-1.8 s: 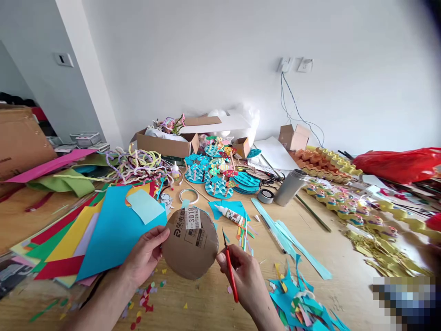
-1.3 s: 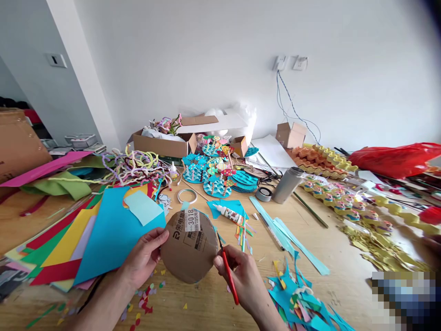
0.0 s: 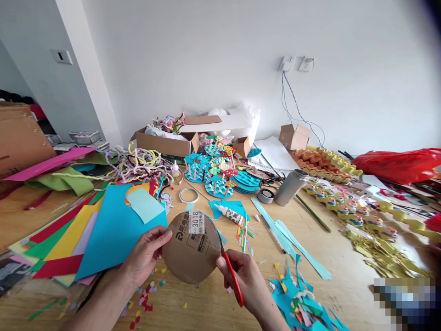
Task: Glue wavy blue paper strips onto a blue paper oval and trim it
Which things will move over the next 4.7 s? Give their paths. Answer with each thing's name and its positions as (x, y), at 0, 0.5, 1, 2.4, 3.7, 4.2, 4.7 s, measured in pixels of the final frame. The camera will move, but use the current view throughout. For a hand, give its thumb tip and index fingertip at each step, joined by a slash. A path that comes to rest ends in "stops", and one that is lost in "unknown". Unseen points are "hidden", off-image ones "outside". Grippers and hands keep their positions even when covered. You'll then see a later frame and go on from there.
cardboard-backed blue oval with wavy strips: (192, 247) (191, 247) (192, 248) (191, 250) (191, 258) stops

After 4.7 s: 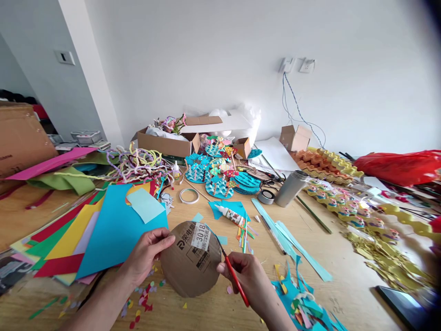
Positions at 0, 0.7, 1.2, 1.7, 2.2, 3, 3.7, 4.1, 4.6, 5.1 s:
cardboard-backed blue oval with wavy strips: (191, 258) (190, 262) (190, 261) (190, 264) (189, 269) (189, 272) (189, 275) stops
red-handled scissors: (232, 271) (233, 272) (233, 273) (233, 274) (232, 276) (232, 278) (232, 278) (231, 280) stops
left hand: (176, 237)/(175, 241) (177, 237)/(175, 242) (177, 237)/(174, 243) (177, 239)/(175, 244) (177, 241)/(173, 247) (178, 244)/(170, 250) stops
right hand: (214, 265)/(231, 277) (214, 270)/(231, 279) (214, 270)/(230, 280) (214, 272)/(229, 280) (213, 273)/(229, 282) (213, 276)/(230, 285) (212, 274)/(230, 285) (212, 277)/(231, 289) (212, 278)/(229, 290) (212, 281)/(229, 289)

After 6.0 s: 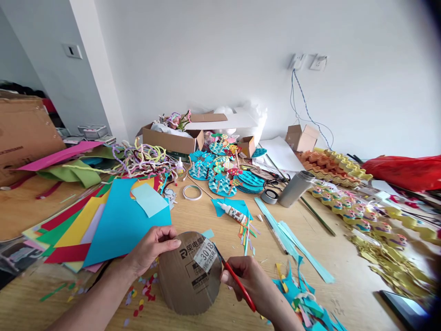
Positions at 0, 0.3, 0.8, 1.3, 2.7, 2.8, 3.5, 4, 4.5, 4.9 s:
cardboard-backed blue oval with wavy strips: (190, 272) (190, 273) (191, 277) (190, 283) (189, 289) (189, 289) (188, 290) (188, 292) (187, 297) (187, 296)
red-handled scissors: (235, 278) (235, 277) (235, 283) (235, 285) (236, 288) stops
left hand: (182, 240)/(173, 248) (182, 240)/(174, 248) (181, 246)/(174, 251) (184, 250)/(173, 255) (185, 253)/(173, 257) (184, 253)/(173, 257) (185, 254)/(173, 257) (184, 256)/(173, 259) (185, 260)/(174, 261) (185, 260)/(174, 261)
right hand: (215, 274)/(230, 287) (216, 273)/(230, 288) (214, 283)/(234, 285) (214, 286)/(235, 288) (215, 288)/(233, 295) (214, 288)/(233, 294) (213, 288)/(233, 294) (214, 289)/(232, 296) stops

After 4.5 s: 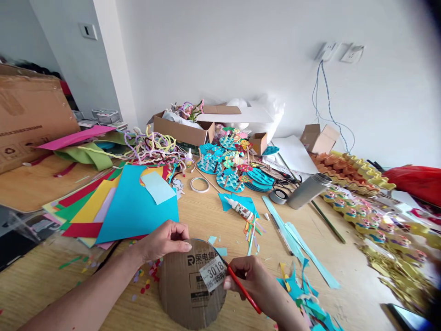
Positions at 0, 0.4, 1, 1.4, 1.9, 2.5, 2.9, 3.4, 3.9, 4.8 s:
cardboard-backed blue oval with wavy strips: (193, 283) (193, 283) (189, 229) (194, 223) (199, 212) (196, 210) (194, 208) (197, 209) (198, 211) (215, 232)
red-handled scissors: (239, 283) (240, 283) (254, 280) (263, 329) outside (223, 318) stops
left hand: (193, 249)/(182, 249) (192, 249)/(181, 249) (174, 208)/(177, 208) (175, 209)/(175, 209) (180, 216)/(177, 214) (179, 215)/(177, 213) (179, 213)/(176, 211) (180, 214)/(177, 211) (184, 218)/(181, 215) (188, 237)/(205, 238)
right hand: (219, 281)/(237, 289) (219, 281)/(236, 290) (238, 265)/(251, 280) outside/(263, 322) outside (199, 278)/(201, 247) outside/(235, 282) (210, 267)/(212, 242) outside/(264, 314) (242, 229)/(237, 234)

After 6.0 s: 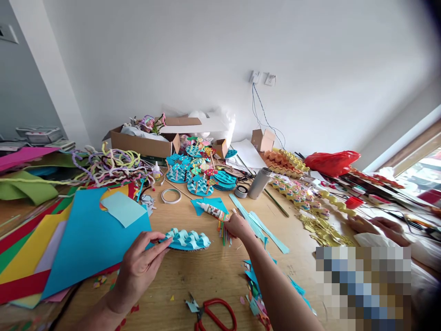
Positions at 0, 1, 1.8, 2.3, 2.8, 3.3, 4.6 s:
cardboard-backed blue oval with wavy strips: (185, 240) (187, 241) (190, 239) (194, 234) (187, 247) (183, 241) (178, 235)
left hand: (165, 247)/(176, 238) (162, 252)/(177, 244) (165, 256)/(181, 250) (157, 236)/(157, 218) (169, 236)/(173, 236) (166, 234)/(169, 235) (160, 230)/(161, 232)
right hand: (223, 223)/(227, 225) (221, 231)/(214, 238) (214, 230)/(211, 230) (218, 230)/(211, 226) (211, 235)/(202, 230) (200, 247)/(195, 244) (214, 312)/(216, 313)

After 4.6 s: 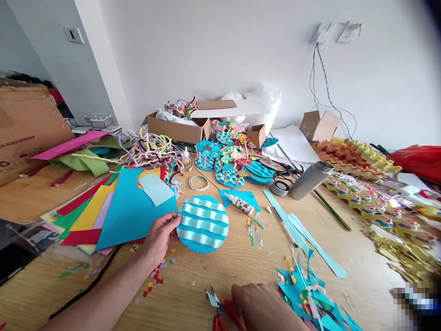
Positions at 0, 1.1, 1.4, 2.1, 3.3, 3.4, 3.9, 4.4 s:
cardboard-backed blue oval with wavy strips: (203, 224) (210, 234) (208, 235) (207, 232) (198, 173) stops
left hand: (185, 216)/(186, 217) (190, 220)/(192, 226) (189, 219)/(189, 228) (188, 216)/(188, 227) (169, 200)/(175, 199) (170, 200)/(177, 200) (176, 205)/(182, 205) (178, 208)/(183, 207)
right hand: (236, 314)/(238, 316) (238, 240)/(232, 255) (237, 241)/(233, 254) (240, 235)/(234, 248) (207, 179)/(207, 185) (208, 180)/(207, 186) (198, 196)/(194, 195) (239, 200)/(240, 199)

